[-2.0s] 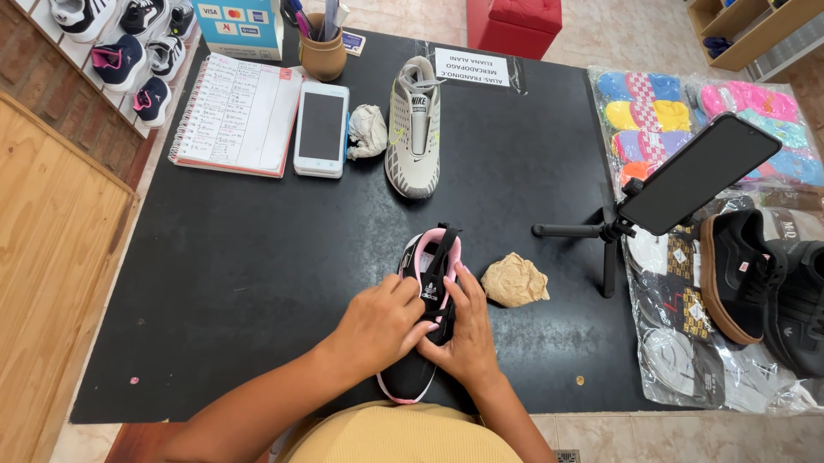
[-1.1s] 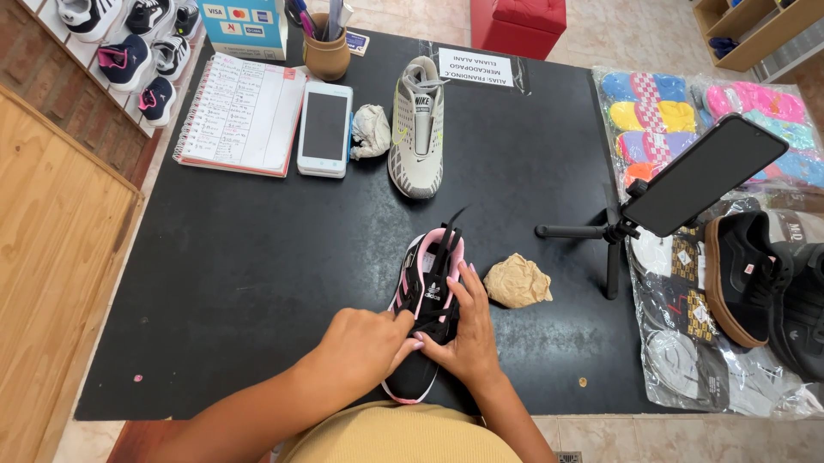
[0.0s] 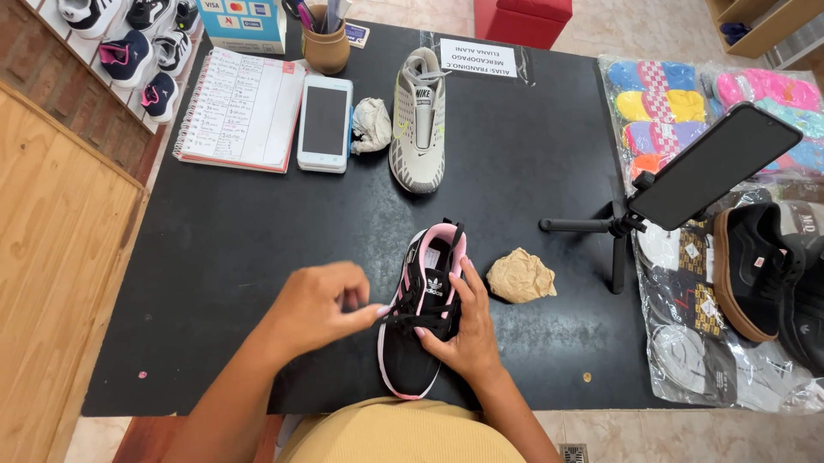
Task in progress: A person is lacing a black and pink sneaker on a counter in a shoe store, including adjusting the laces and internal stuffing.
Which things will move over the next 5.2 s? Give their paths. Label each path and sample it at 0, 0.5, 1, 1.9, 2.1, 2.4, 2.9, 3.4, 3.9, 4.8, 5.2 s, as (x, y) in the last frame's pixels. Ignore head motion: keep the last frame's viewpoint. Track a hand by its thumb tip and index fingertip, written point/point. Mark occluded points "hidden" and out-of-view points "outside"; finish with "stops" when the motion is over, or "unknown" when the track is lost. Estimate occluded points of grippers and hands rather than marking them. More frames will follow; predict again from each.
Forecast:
black shoelace: (403, 318) (415, 317) (397, 315) (427, 319) (429, 318) (431, 321) (439, 327) (441, 325) (440, 329) (437, 336) (431, 331)
left hand: (381, 310)/(362, 300) (410, 306)/(401, 300) (358, 293)/(351, 296) (444, 339)/(434, 265) (447, 340)/(435, 270) (446, 338)/(433, 271) (443, 336)/(434, 276) (445, 340)/(433, 271) (445, 341)/(433, 273) (438, 337)/(431, 272) (396, 328)/(385, 291)
right hand: (415, 329)/(449, 275) (414, 329)/(449, 275) (413, 330)/(449, 273) (447, 308)/(454, 304) (447, 309)/(454, 309) (450, 316)/(454, 317) (451, 359)/(450, 330) (451, 314)/(469, 334) (479, 334)/(487, 339) (503, 358)/(510, 388) (483, 353)/(485, 359)

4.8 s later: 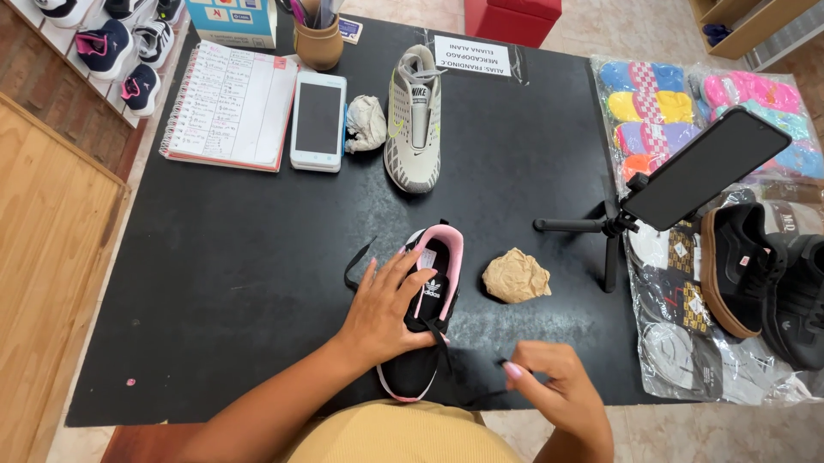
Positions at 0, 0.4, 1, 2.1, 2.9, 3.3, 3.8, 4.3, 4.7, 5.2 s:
black shoelace: (440, 341) (433, 335) (427, 329) (455, 255) (441, 280) (435, 291) (410, 333) (415, 329) (399, 315) (413, 332)
left hand: (438, 340)/(432, 275) (397, 332)/(385, 295) (402, 344)/(391, 333) (400, 334)/(401, 323) (425, 331)/(416, 324) (418, 331)/(413, 334) (392, 333)/(369, 332) (410, 325)/(397, 320) (342, 295)/(330, 301) (412, 330)/(395, 315)
right hand: (507, 363)/(514, 392) (485, 357)/(487, 363) (452, 342)/(457, 351) (479, 189)/(480, 176) (409, 353)/(420, 296) (410, 339)/(421, 296) (406, 341)/(421, 296) (403, 346)/(419, 294) stops

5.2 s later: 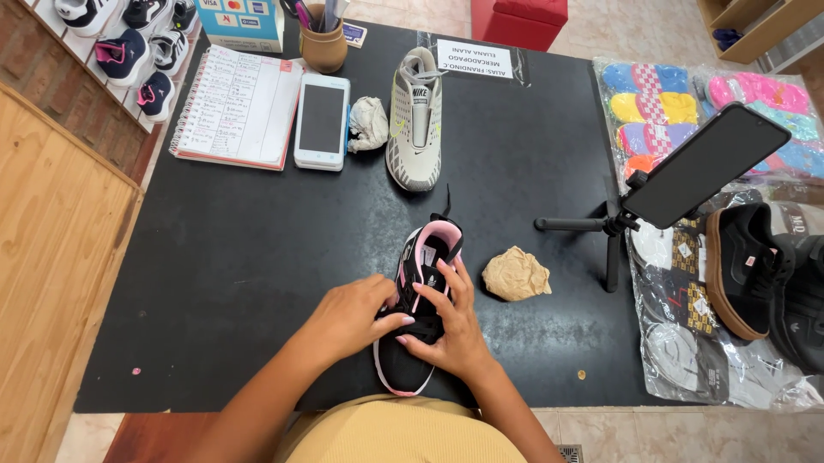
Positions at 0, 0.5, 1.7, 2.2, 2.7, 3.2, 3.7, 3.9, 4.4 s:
black shoelace: (407, 323) (391, 330) (431, 300) (443, 310) (441, 316) (445, 318) (443, 323) stops
left hand: (406, 321)/(389, 307) (365, 305)/(343, 331) (441, 328)/(424, 319) (428, 326)/(430, 330) (452, 343)/(424, 327) (448, 348)/(431, 343) (439, 338)/(440, 318) (439, 340)/(455, 298) (430, 339)/(452, 296)
right hand: (396, 338)/(413, 287) (398, 338)/(414, 288) (434, 335)/(448, 304) (438, 333)/(449, 304) (436, 335)/(450, 304) (444, 331)/(450, 304) (450, 320)/(451, 321) (459, 327)/(458, 331) (461, 318)/(469, 334)

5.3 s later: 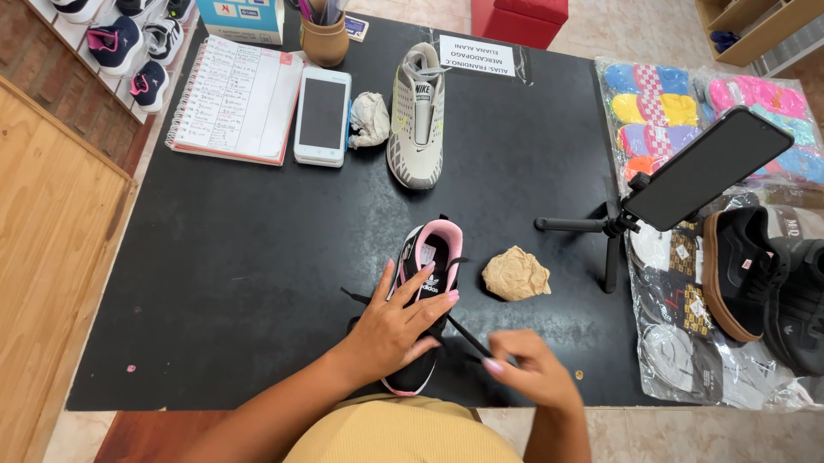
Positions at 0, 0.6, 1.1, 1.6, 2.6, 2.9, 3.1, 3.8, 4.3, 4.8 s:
black shoelace: (466, 334) (453, 325) (449, 327) (455, 348) (418, 329) (420, 324) (422, 340) (401, 368) (466, 225) (453, 224)
left hand: (437, 344)/(455, 297) (440, 338)/(453, 298) (438, 343)/(453, 298) (437, 348)/(448, 298) (392, 334)/(377, 343) (411, 349)/(400, 364) (434, 420)/(384, 410) (284, 380)/(326, 381) (309, 302)/(321, 319) (372, 333)/(375, 335)
right hand: (484, 361)/(512, 372) (443, 333)/(462, 318) (453, 323)/(461, 346) (556, 370)/(543, 387) (445, 362)/(434, 365) (424, 344)/(427, 313) (406, 343)/(403, 306) (433, 395)/(426, 388) (480, 185)/(488, 196) (457, 189)/(449, 177)

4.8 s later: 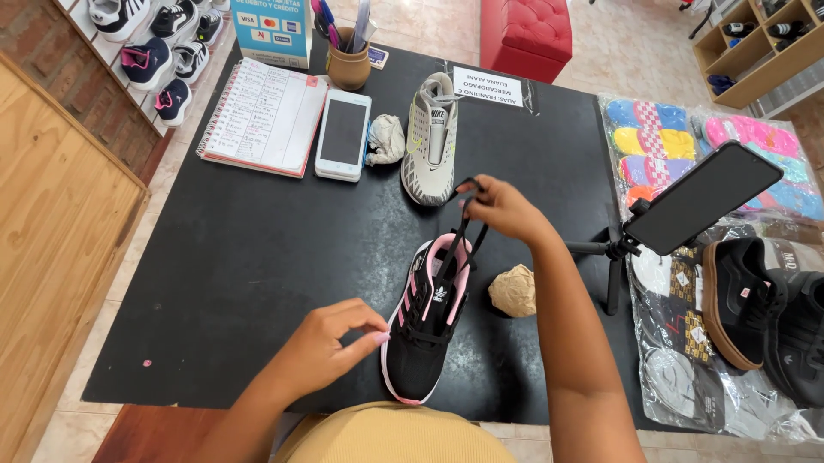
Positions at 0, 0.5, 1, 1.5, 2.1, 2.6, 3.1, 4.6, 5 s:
black and pink sneaker: (424, 319) (424, 319) (425, 317) (425, 316) (428, 304) stops
black shoelace: (460, 239) (447, 257) (446, 263) (437, 281) (395, 355) (379, 358) (373, 347) (349, 303) (360, 300)
left hand: (382, 335)/(384, 337) (416, 347)/(421, 333) (422, 339)/(411, 340) (434, 365)/(416, 368) outside/(288, 451) (341, 314)/(333, 293) (410, 314)/(395, 320) (441, 339)/(425, 341) (444, 399)/(425, 402)
right hand: (465, 206)/(458, 194) (519, 284)/(510, 243) (408, 365)/(465, 300) (416, 343)/(464, 289) (416, 322)/(472, 272) (411, 323)/(461, 270) (412, 319)/(462, 268) (426, 318)/(465, 275) (413, 322)/(462, 274)

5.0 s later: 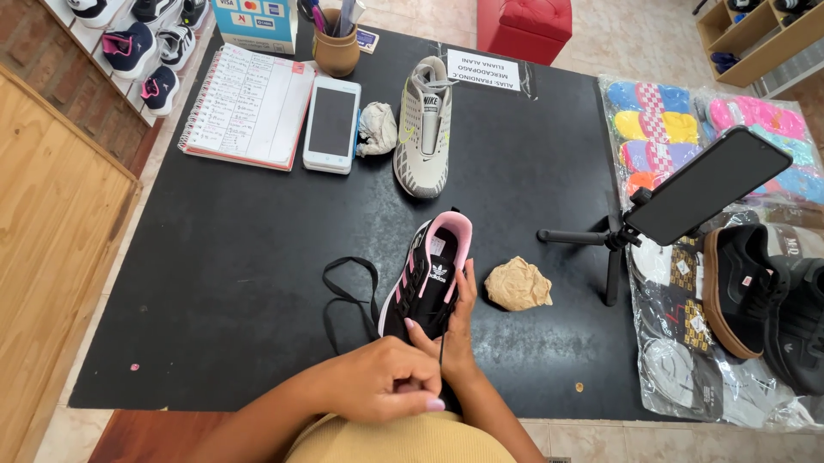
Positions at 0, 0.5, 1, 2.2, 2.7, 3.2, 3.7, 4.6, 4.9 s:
black and pink sneaker: (425, 296) (423, 296) (424, 296) (425, 297) (425, 297) (425, 297) (419, 301) (420, 316) (422, 316)
black shoelace: (352, 302) (353, 301) (353, 302) (363, 290) (356, 314) (365, 274) (499, 176) (468, 248) (461, 252)
left hand: (440, 403)/(421, 405) (415, 412)/(392, 414) (436, 399)/(417, 403) (368, 341)/(380, 295) (340, 322)/(352, 319) (361, 275)/(370, 271) (485, 170)/(496, 166) (455, 266)/(449, 262) (451, 258)/(458, 253)
right hand: (408, 319)/(458, 270) (408, 318)/(452, 271) (436, 319)/(451, 316) unknown

